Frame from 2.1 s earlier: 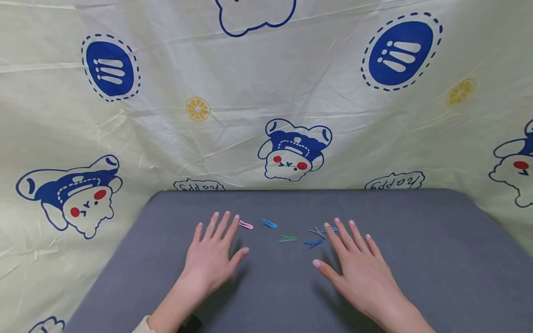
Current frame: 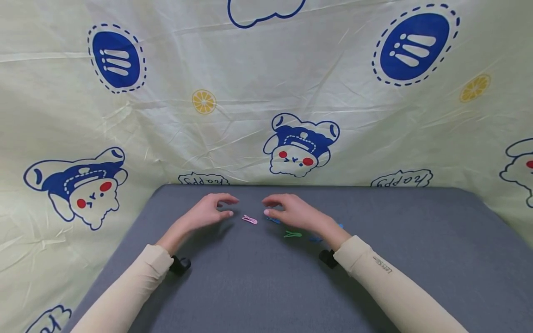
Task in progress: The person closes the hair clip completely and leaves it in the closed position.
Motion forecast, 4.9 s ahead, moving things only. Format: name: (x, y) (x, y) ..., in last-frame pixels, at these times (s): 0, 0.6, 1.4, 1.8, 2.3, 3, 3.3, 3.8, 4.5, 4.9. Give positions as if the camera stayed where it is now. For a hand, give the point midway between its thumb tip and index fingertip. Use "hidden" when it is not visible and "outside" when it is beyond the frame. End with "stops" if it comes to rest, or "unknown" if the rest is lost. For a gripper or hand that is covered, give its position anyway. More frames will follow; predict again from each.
pink hair clip: (250, 219) (250, 219) (249, 220) (249, 222) (249, 221) (250, 215) (251, 210) (257, 207) (270, 208) (279, 211)
left hand: (246, 207) (250, 213) (249, 215) (250, 216) (250, 216) (248, 213) (248, 209) (251, 205) (263, 207) (270, 210)
right hand: (273, 208) (265, 214) (261, 220) (262, 221) (262, 220) (264, 215) (265, 210) (269, 207) (283, 209) (293, 211)

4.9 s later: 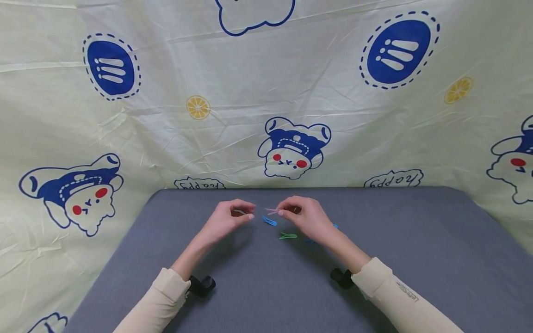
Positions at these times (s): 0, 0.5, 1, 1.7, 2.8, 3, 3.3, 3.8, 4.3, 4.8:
pink hair clip: (273, 212) (283, 214) (291, 224) (294, 238) (291, 247) (292, 249) (293, 251) (294, 251) (293, 247) (294, 245)
left hand: (264, 212) (277, 216) (285, 226) (289, 234) (299, 247) (299, 249) (299, 253) (301, 254) (300, 248) (298, 247)
right hand: (287, 212) (297, 216) (305, 224) (309, 238) (305, 247) (305, 248) (305, 248) (306, 250) (306, 248) (308, 245)

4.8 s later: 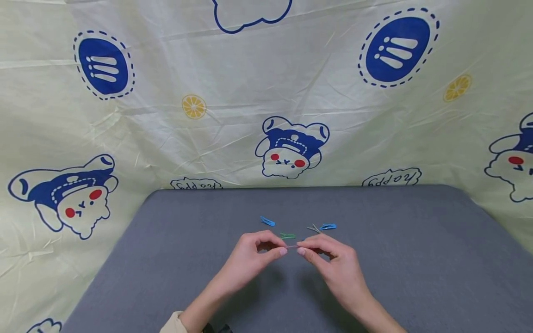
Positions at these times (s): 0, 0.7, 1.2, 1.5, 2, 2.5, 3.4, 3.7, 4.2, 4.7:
pink hair clip: (292, 246) (290, 250) (290, 252) (290, 252) (289, 256) (285, 259) (272, 263) (269, 267) stops
left hand: (297, 248) (295, 252) (293, 253) (293, 255) (291, 257) (286, 259) (273, 264) (271, 268) stops
right hand: (307, 246) (304, 248) (302, 250) (303, 252) (302, 255) (298, 261) (286, 263) (283, 268) stops

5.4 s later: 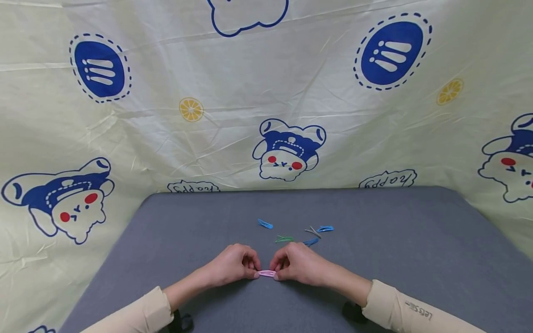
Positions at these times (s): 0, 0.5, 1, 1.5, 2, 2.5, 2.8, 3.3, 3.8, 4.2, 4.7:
left hand: (270, 271) (268, 265) (263, 240) (259, 228) (263, 223) stops
right hand: (282, 273) (282, 266) (282, 245) (283, 230) (281, 223) (279, 223) (278, 223) (276, 225) (278, 227) (281, 226) (280, 218)

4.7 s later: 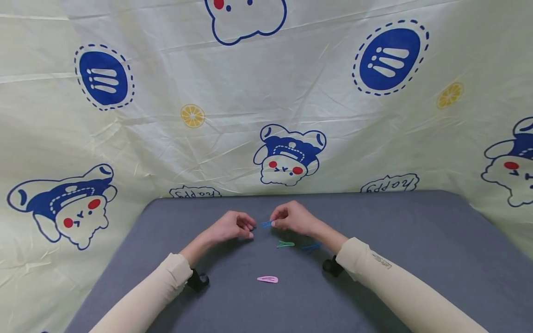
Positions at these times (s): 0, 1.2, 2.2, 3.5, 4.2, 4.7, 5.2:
light blue hair clip: (267, 223) (277, 219) (295, 239) (295, 255) (293, 255) (294, 260) (294, 263)
left hand: (264, 229) (268, 219) (280, 240) (300, 257) (298, 254) (299, 259) (300, 262)
right hand: (281, 222) (290, 218) (308, 237) (310, 252) (307, 257) stops

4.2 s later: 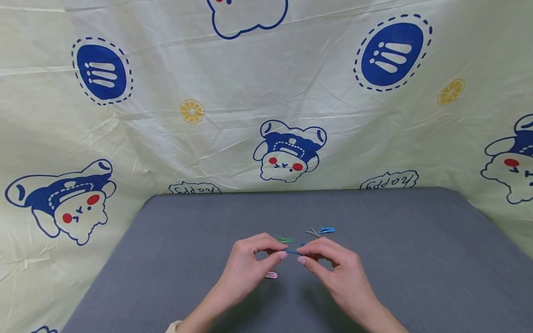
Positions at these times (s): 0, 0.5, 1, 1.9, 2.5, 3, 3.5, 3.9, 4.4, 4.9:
light blue hair clip: (293, 252) (294, 257) (295, 259) (295, 258) (295, 261) (293, 265) (294, 263) (294, 266) (294, 269) (295, 274)
left hand: (298, 251) (299, 256) (300, 259) (299, 259) (296, 260) (293, 267) (294, 265) (294, 268) (295, 271) (296, 274)
right hand: (307, 253) (309, 255) (310, 256) (309, 258) (307, 261) (307, 266) (307, 264) (307, 267) (308, 269) (310, 272)

